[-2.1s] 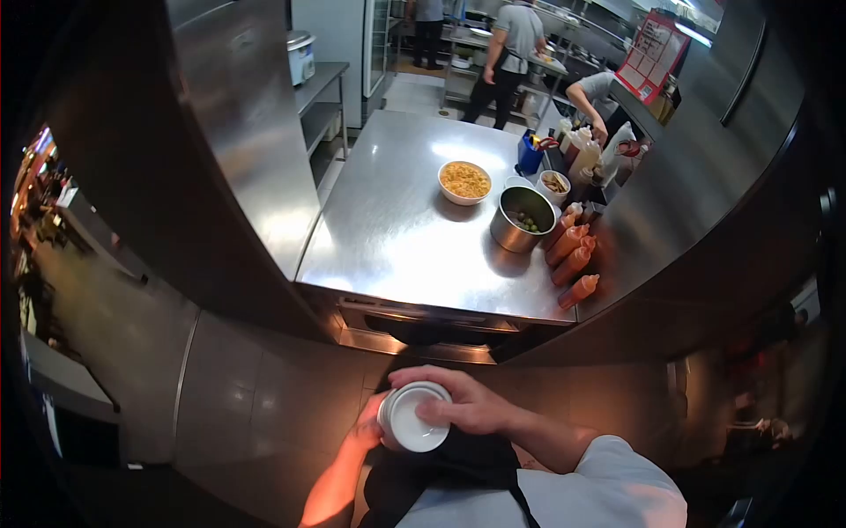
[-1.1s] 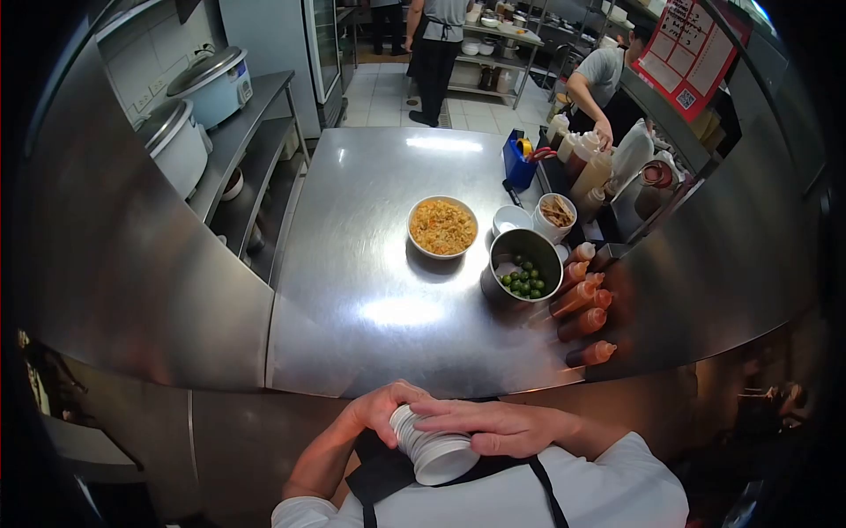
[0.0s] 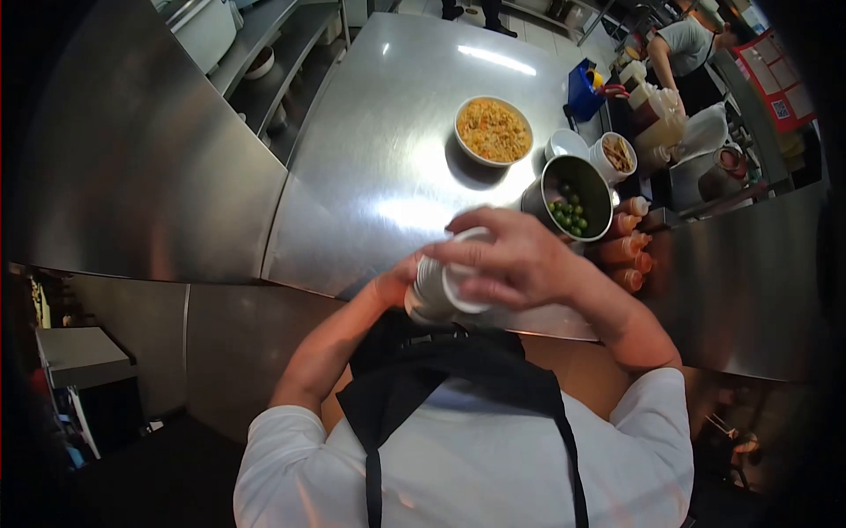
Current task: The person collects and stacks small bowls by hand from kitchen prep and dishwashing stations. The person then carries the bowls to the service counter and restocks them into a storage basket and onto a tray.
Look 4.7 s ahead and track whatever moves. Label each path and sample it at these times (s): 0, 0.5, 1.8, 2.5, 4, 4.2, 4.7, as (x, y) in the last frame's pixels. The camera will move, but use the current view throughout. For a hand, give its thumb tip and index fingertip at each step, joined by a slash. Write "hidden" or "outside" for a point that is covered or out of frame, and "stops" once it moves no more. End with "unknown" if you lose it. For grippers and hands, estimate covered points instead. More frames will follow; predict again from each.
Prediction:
stack of small white sauce bowls: (447, 280) (481, 241) (497, 231) (471, 287) (490, 200) (492, 195) (493, 214)
short stack of white sauce bowls: hidden hidden (599, 91) (591, 122) (597, 137) stops
left hand: (416, 263)/(471, 253) (455, 228)/(500, 222) (464, 237)/(513, 210) (430, 304)/(489, 262) (470, 210)/(494, 198) (470, 207)/(498, 200) (470, 213)/(505, 204)
right hand: (463, 294)/(434, 250) (504, 259)/(489, 198) (584, 94)/(610, 63) (590, 134)/(592, 112) (508, 204)/(490, 176) (512, 201)/(494, 167) (557, 110)/(558, 77)

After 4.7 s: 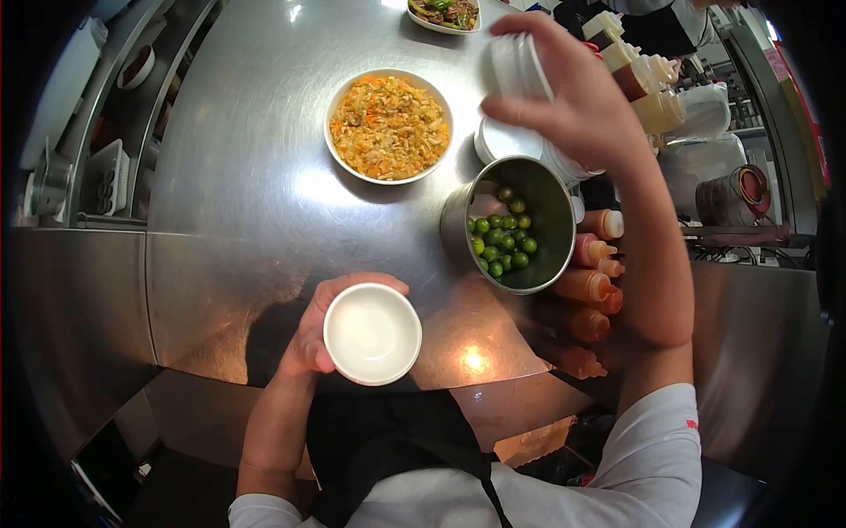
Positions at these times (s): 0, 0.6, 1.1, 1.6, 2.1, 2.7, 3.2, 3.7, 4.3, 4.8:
stack of small white sauce bowls: (371, 334) (370, 371) (376, 371) (383, 382) (392, 392) (404, 387) (396, 391) (400, 394) (363, 358) (322, 351)
black marker: (511, 86) (511, 86) (511, 86) (511, 86) (511, 86) (511, 86) (511, 86) (497, 81) (417, 70) (422, 66)
short stack of white sauce bowls: (520, 73) (534, 78) (537, 74) (538, 76) hidden hidden (548, 82) stops
left hand: (322, 371)/(399, 286) (330, 408)/(391, 331) (337, 408)/(397, 331) (346, 419)/(406, 344) (354, 429)/(412, 353) (367, 425)/(424, 350) (360, 427)/(414, 352) (360, 432)/(422, 355) (322, 382)/(383, 315) (271, 326)/(349, 288)
right hand: (494, 105)/(498, 36) (523, 83)/(542, 63) (526, 80)/(546, 59) (523, 83)/(549, 66) (526, 82)/(547, 78) (538, 89)/(549, 82) (536, 94)/(557, 86) (496, 111)/(516, 106) (392, 52)/(405, 43) (337, 385)/(301, 304)

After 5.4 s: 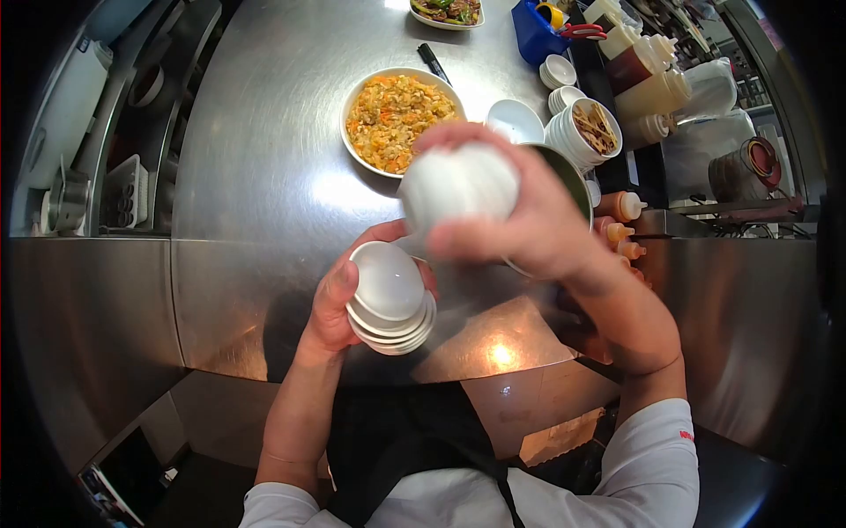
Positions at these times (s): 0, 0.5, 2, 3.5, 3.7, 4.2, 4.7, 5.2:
stack of small white sauce bowls: (390, 301) (370, 343) (419, 265) (421, 321) (421, 324) (419, 327) (431, 231) (458, 204)
short stack of white sauce bowls: (459, 191) (515, 61) (528, 60) stops
left hand: (340, 265)/(414, 228) (336, 341)/(382, 296) (373, 250)/(409, 223) (385, 293)/(434, 271) (388, 297)/(433, 276) (388, 302)/(425, 282) (396, 201)/(432, 183) (434, 154)/(454, 161)
right hand: (437, 238)/(423, 153) (509, 74)/(504, 47) (391, 315)/(442, 261) (508, 84)/(550, 73) (510, 92)/(562, 61) (513, 58)/(565, 50) (478, 60)/(478, 73) (547, 62)/(540, 55)

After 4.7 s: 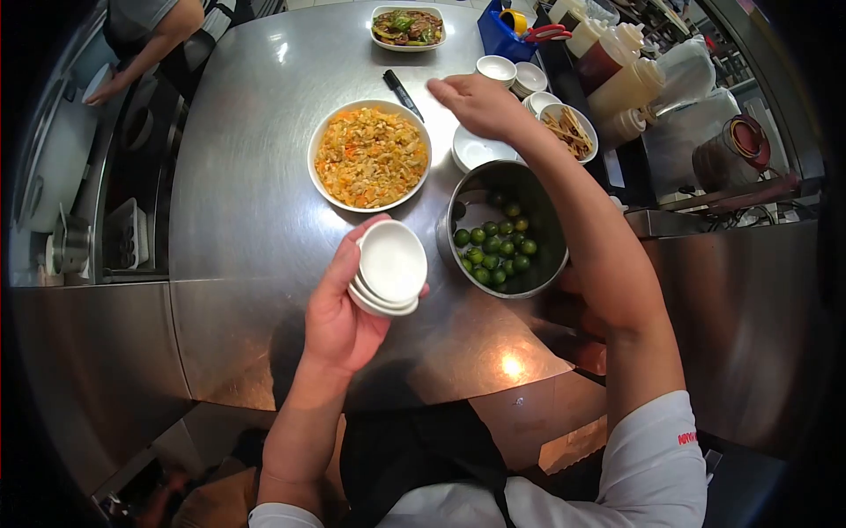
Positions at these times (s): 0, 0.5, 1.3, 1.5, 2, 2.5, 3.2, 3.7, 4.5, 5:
stack of small white sauce bowls: (387, 268) (412, 239) (414, 231) (424, 233) (364, 188) (545, 69) hidden hidden hidden hidden
few nested white sauce bowls: hidden (490, 86) (526, 75) (524, 76) (531, 75) (531, 75) (531, 75) (531, 75) hidden hidden
left hand: (349, 243)/(386, 220) (381, 193)/(405, 195) (372, 201)/(386, 195) (387, 207)/(396, 199) (315, 175)/(332, 158) (226, 336)/(252, 303) (219, 368)/(252, 346) (344, 440)/(356, 429) outside unknown
right hand: (429, 84)/(436, 95) (499, 75)/(492, 69) (522, 92)/(529, 81) (527, 96)/(525, 85) (368, 184)/(367, 153) (555, 48)/(553, 44) (557, 54)/(560, 53) (419, 482)/(438, 468) (445, 512)/(438, 511) (552, 509)/(545, 505)

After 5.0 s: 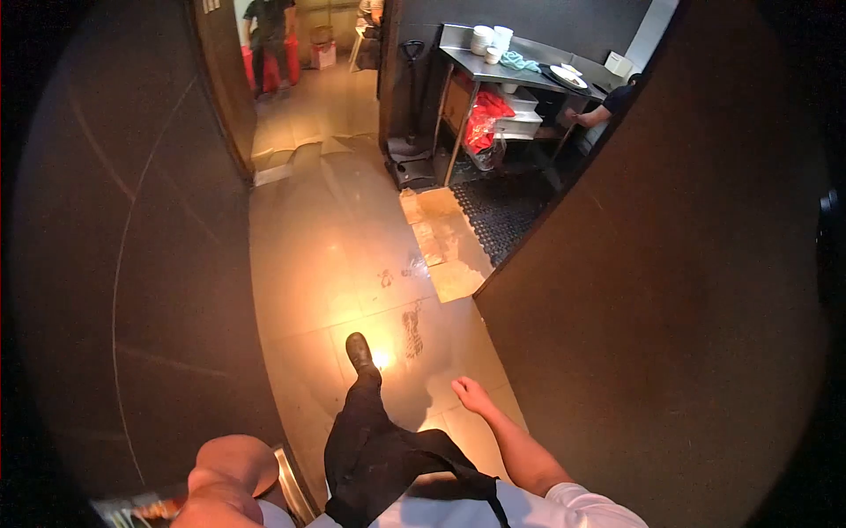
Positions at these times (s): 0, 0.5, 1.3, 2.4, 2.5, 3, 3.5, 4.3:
stack of white rice bowls: (481, 40) (481, 40) (481, 40) (482, 38) (477, 39) (464, 44) (473, 41) (477, 106)
right hand: (453, 383)/(455, 383) (483, 390)/(480, 400) (506, 92)/(503, 96) (487, 35)/(492, 36) (484, 33)/(488, 35) (472, 32)/(475, 38) (479, 32)/(484, 42) (475, 83)/(481, 103)

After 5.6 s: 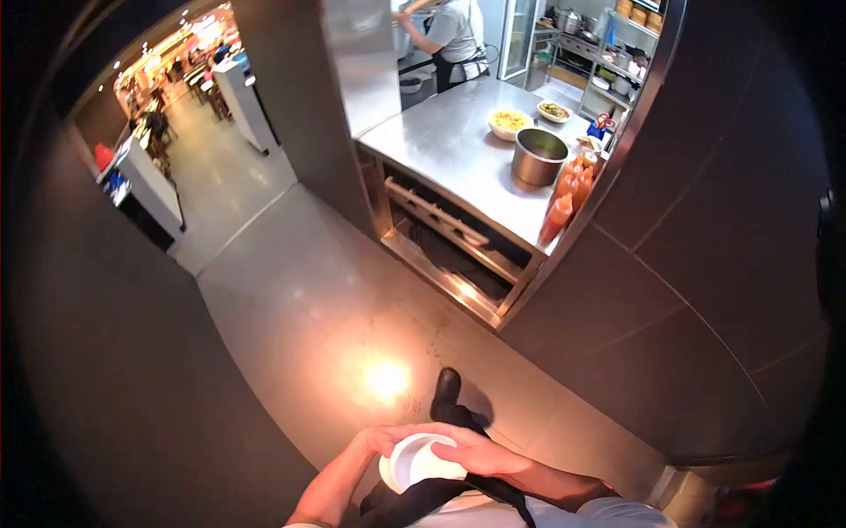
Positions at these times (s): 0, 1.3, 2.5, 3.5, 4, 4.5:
steel pot of limes: (539, 156) (518, 155) (512, 129) stops
stack of white rice bowls: (423, 465) (436, 141) (455, 134) (443, 136) stops
few nested white rice bowls: hidden hidden hidden (559, 120) (556, 142) (552, 134)
left hand: (387, 453)/(444, 438) (422, 119)/(454, 156) (450, 119)/(474, 148) (433, 118)/(462, 143) stops
right hand: (430, 445)/(410, 436) (505, 187)/(509, 186) (471, 122)/(468, 117) (560, 111)/(563, 107) (555, 134)/(555, 130) (540, 142)/(548, 142)

